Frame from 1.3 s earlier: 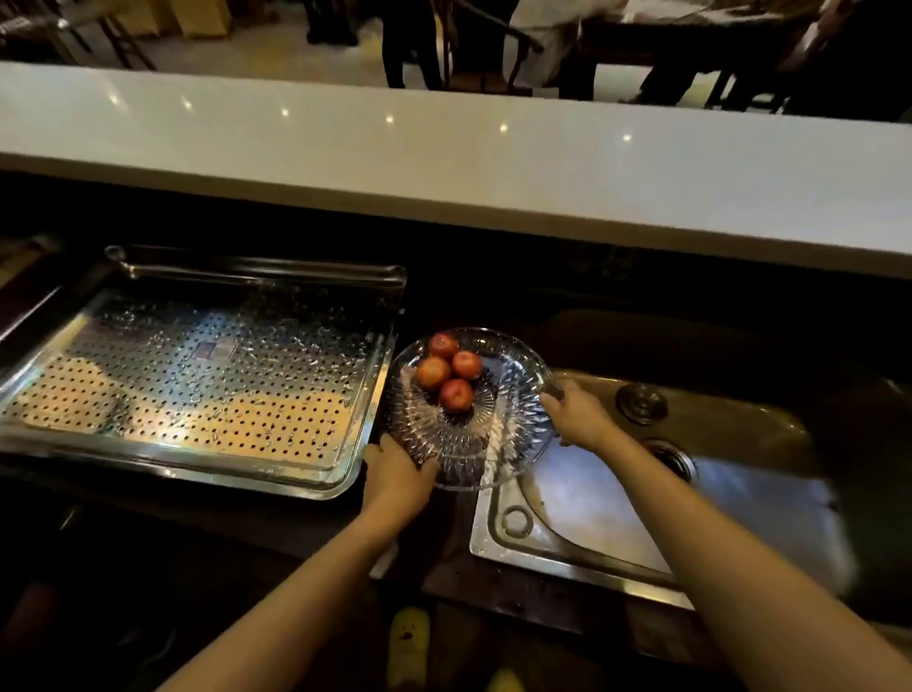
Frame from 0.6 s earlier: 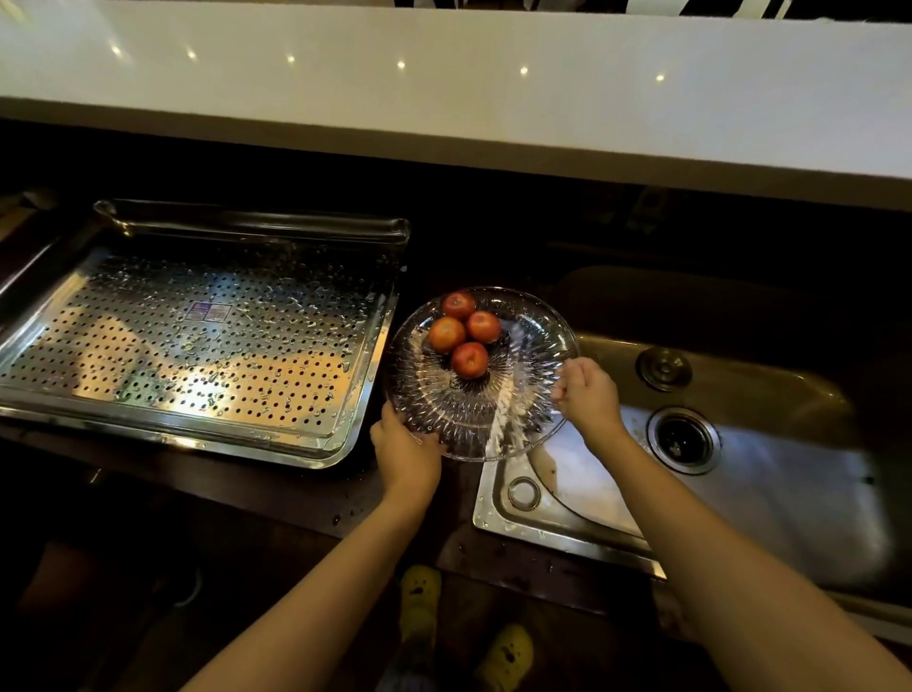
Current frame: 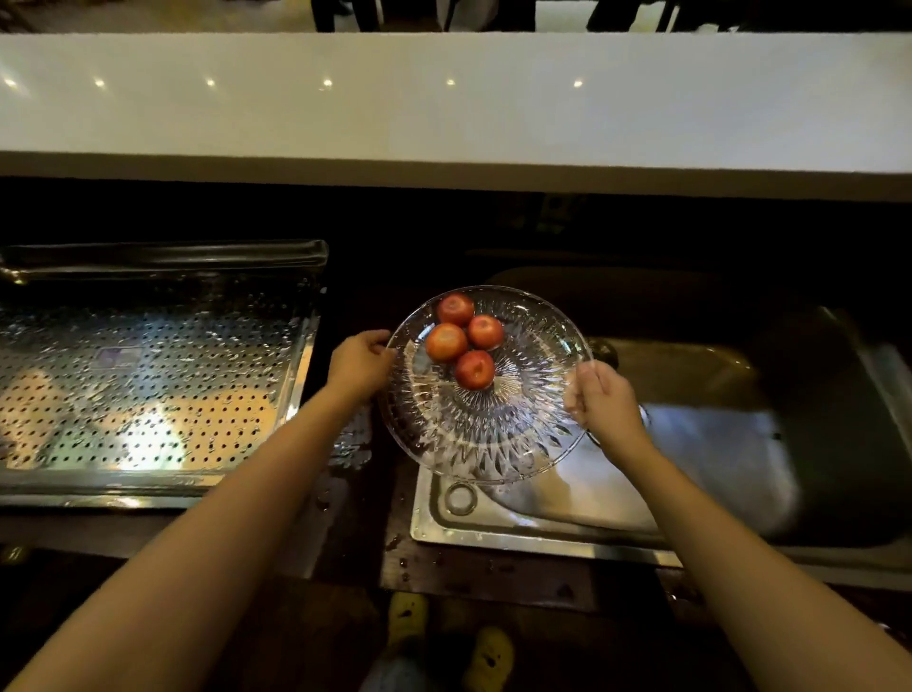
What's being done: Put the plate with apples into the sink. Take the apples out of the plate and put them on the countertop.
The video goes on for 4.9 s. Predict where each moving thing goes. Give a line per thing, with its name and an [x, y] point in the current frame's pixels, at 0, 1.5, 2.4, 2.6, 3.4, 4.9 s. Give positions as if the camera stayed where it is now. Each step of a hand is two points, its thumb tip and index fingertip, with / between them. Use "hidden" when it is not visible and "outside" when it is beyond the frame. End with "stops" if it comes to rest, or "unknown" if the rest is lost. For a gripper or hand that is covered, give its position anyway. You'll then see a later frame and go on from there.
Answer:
clear patterned glass plate: [486, 384] [644, 411] [653, 412] stops
large orange-red apple: [446, 342] [588, 415] [594, 411] [604, 396] [708, 101] [682, 134]
red apple: [484, 332] [617, 407] [620, 403] [634, 384] [775, 86] [737, 135]
red apple: [475, 370] [634, 411] [643, 385] [643, 385] [643, 385] [580, 399]
dark red apple: [455, 310] [606, 378] [621, 372] stops
left hand: [395, 351]/[385, 333] [544, 419]/[540, 412] [595, 432]/[593, 401] [606, 415]/[605, 381] [718, 127]/[712, 68] [589, 404]/[572, 374]
right hand: [581, 366]/[570, 385] [682, 434]/[691, 456] [620, 416]/[615, 389] [630, 398]/[629, 368] [760, 99]/[776, 66] [635, 392]/[647, 371]

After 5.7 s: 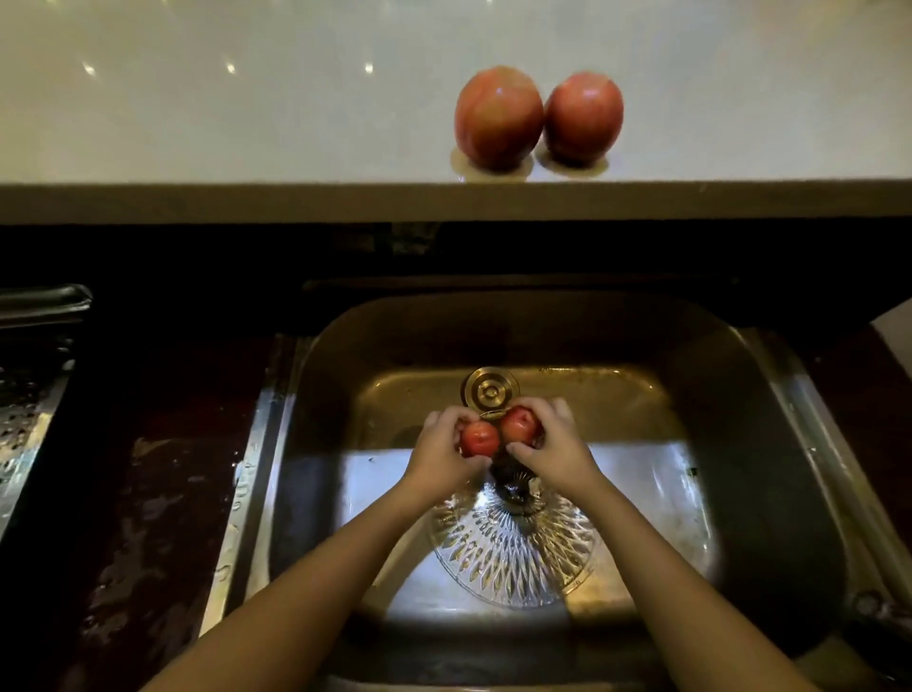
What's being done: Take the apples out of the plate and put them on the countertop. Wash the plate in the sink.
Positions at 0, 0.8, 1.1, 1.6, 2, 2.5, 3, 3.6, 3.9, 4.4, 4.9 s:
clear patterned glass plate: [513, 517] [513, 517] [513, 517] [513, 517] [513, 517] [513, 517] [520, 505] [478, 464] [361, 442] [307, 460] [439, 449]
red apple: [480, 439] [730, 43] [676, 43] [647, 103] [651, 93] [644, 102] stops
dark red apple: [519, 427] outside [771, 77] [733, 99] [731, 97] [724, 108] stops
left hand: [488, 460]/[479, 419] [807, 46]/outside [706, 89]/outside [679, 119]/[685, 23] [685, 87]/outside [495, 443]/[470, 416] [439, 501]/[428, 453] [364, 461]/[368, 391] [230, 438]/[235, 406] [179, 424]/[180, 394] [328, 380]/[335, 349]
right hand: [509, 447]/[507, 404] [802, 73]/outside [708, 119]/[755, 51] [691, 125]/[730, 69] [695, 130]/[743, 66] [624, 446]/[632, 421] [592, 502]/[597, 470] [583, 429]/[567, 388] [494, 364]/[479, 342] [467, 384]/[456, 362] [607, 411]/[592, 403]

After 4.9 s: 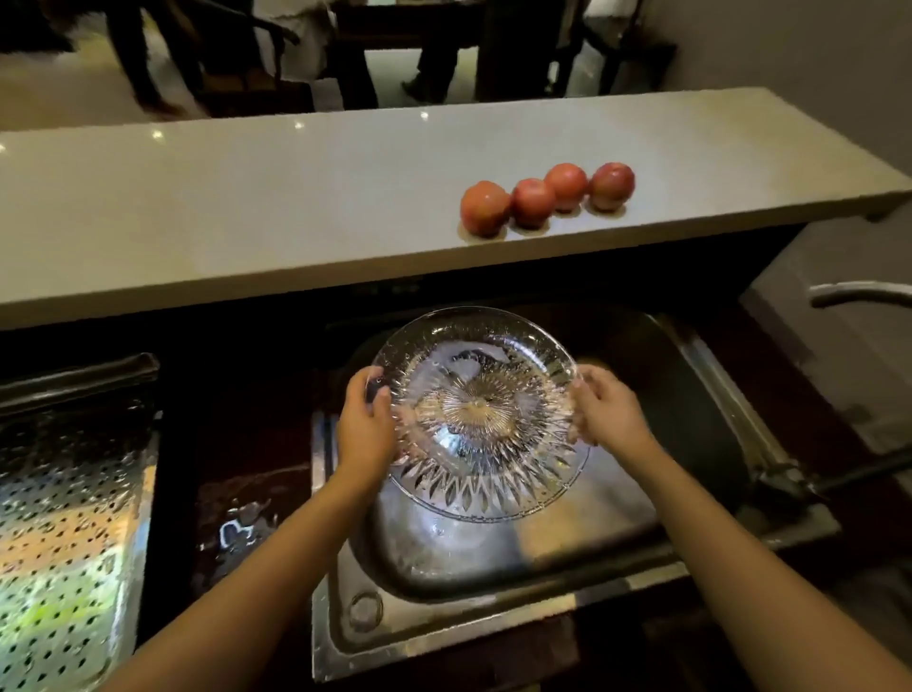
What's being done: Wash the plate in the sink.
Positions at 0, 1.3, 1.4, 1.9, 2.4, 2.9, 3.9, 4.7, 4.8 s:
clear patterned glass plate: [480, 412] [791, 392] [793, 392] [873, 379] outside [911, 347] outside [872, 351] [834, 360]
left hand: [383, 389]/[381, 367] [558, 365]/[552, 348] [562, 364]/[556, 346] [705, 397]/[687, 348] [684, 340]/[678, 307] [781, 358]/[786, 316] [661, 355]/[651, 320] [607, 343]/[575, 325] [623, 382]/[600, 342]
right hand: [576, 379]/[565, 378] [785, 438]/[768, 443] [802, 415]/[776, 421] [830, 387]/[780, 396] [854, 366]/[798, 380] [830, 371]/[764, 380] [871, 368]/[802, 378] [858, 361]/[796, 377] [826, 356]/[771, 377]

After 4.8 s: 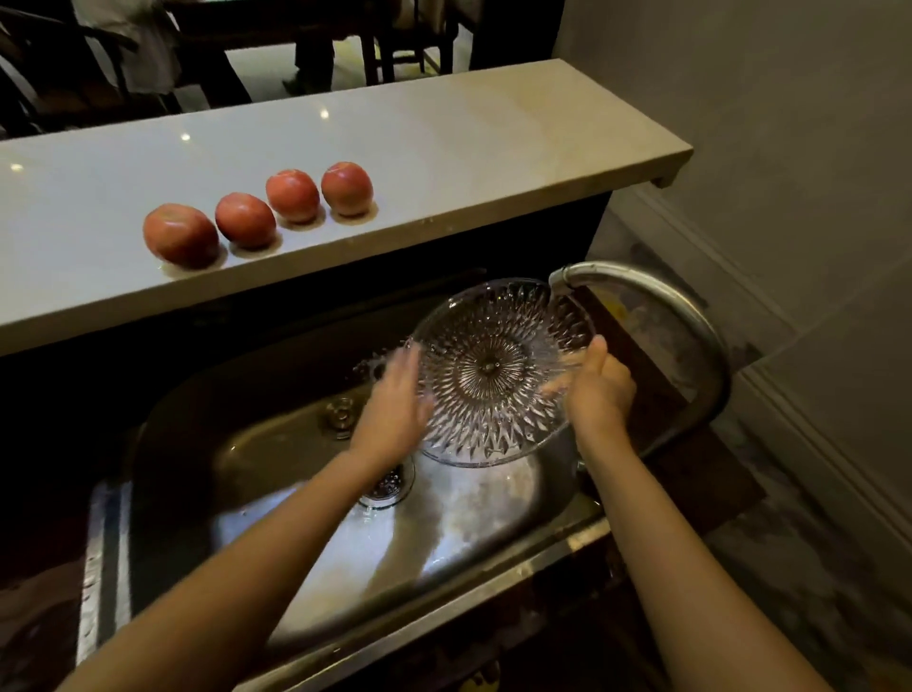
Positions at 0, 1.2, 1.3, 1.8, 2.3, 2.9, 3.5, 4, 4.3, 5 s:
clear patterned glass plate: [497, 371] [459, 369] [467, 373] [501, 382] [495, 355] [452, 403] [477, 386] [480, 360] [480, 373] [478, 369]
left hand: [437, 390]/[416, 350] [374, 339]/[382, 338] [398, 341]/[383, 334] [519, 271]/[523, 275] [558, 299]/[551, 261] [377, 392]/[398, 375] [404, 370]/[410, 348] [526, 310]/[519, 273] [571, 374]/[570, 326] [548, 327]/[541, 288]
right hand: [608, 334]/[574, 361] [538, 327]/[530, 350] [551, 325]/[543, 349] [615, 318]/[577, 348] [613, 302]/[571, 321] [465, 419]/[469, 437] [565, 344]/[544, 367] [597, 322]/[553, 353] [594, 336]/[557, 360] [602, 346]/[546, 369]

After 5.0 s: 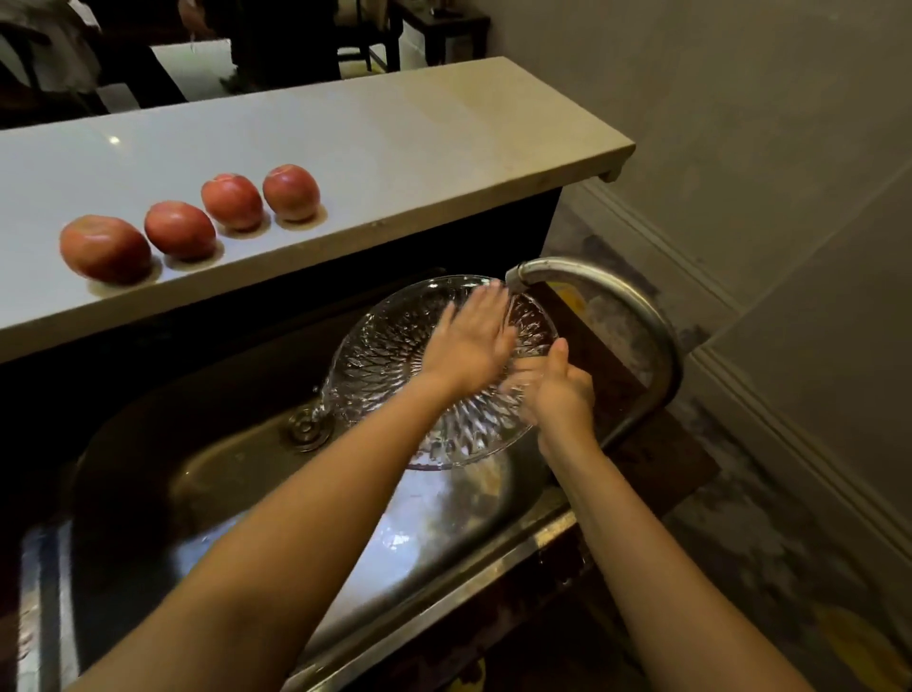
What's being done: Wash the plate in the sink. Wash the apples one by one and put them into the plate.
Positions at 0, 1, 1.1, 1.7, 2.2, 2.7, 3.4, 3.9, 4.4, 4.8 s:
clear patterned glass plate: [442, 371] [435, 371] [436, 377] [405, 391] [382, 369] [386, 386] [230, 425] [61, 593] [62, 598] [37, 605]
metal faucet handle: hidden hidden hidden hidden [567, 434] [567, 456] [553, 475] hidden hidden hidden
left hand: [509, 324]/[500, 285] [509, 368]/[497, 321] [438, 328]/[410, 295] [308, 359]/[324, 357] [291, 338]/[309, 331] [304, 358]/[319, 349] [21, 472]/[46, 435] outside outside outside
right hand: [561, 340]/[509, 366] [553, 334]/[512, 363] [552, 340]/[509, 367] [501, 342]/[491, 372] [565, 422]/[558, 394] [558, 432]/[557, 418] [322, 411]/[328, 414] [112, 486]/[104, 506] [105, 494]/[115, 509] [124, 456]/[145, 444]

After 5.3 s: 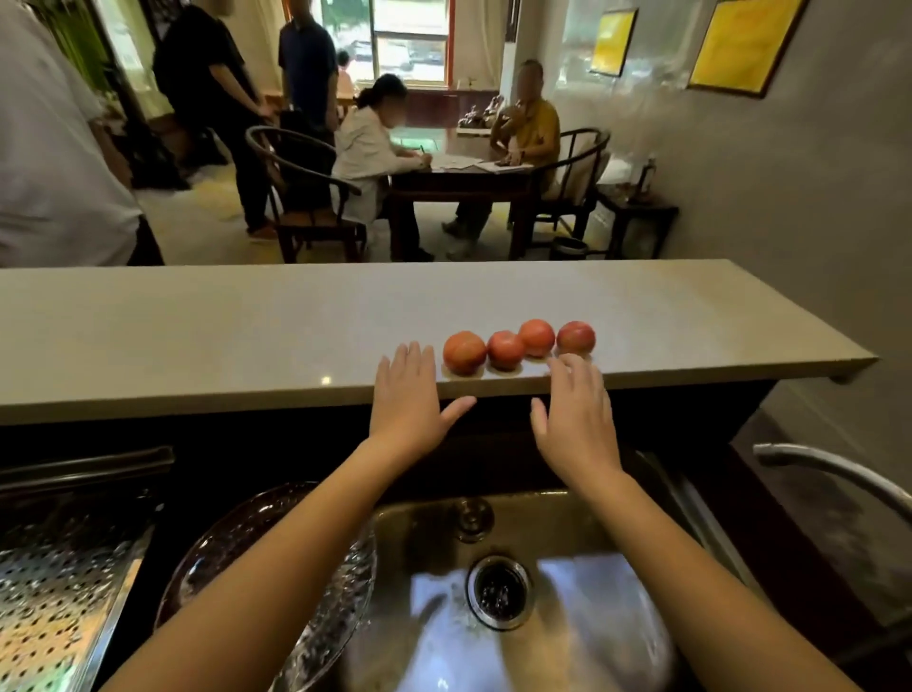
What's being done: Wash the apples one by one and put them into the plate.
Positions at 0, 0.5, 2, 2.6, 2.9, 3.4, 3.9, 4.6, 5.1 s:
large orange-red apple: [465, 352] [466, 353] [690, 515] [711, 515] [714, 517] [712, 529] [722, 519] [730, 514] [726, 506]
metal faucet handle: hidden hidden [796, 654] [793, 648] [793, 647] [781, 651] [768, 655] stops
left hand: [471, 389]/[429, 337] [489, 364]/[462, 328] [710, 552]/[698, 499] [734, 552]/[716, 497] [736, 555]/[720, 498] [718, 495]/[738, 521] [723, 494]/[747, 511] [739, 480]/[751, 510] [752, 485]/[767, 514]
right hand: [536, 395]/[552, 357] [518, 426]/[547, 358] [769, 631]/[754, 605] [772, 621]/[756, 602] [771, 619]/[756, 600] [738, 507]/[724, 508] [742, 491]/[714, 487] [745, 487]/[713, 486] [745, 484]/[711, 485]

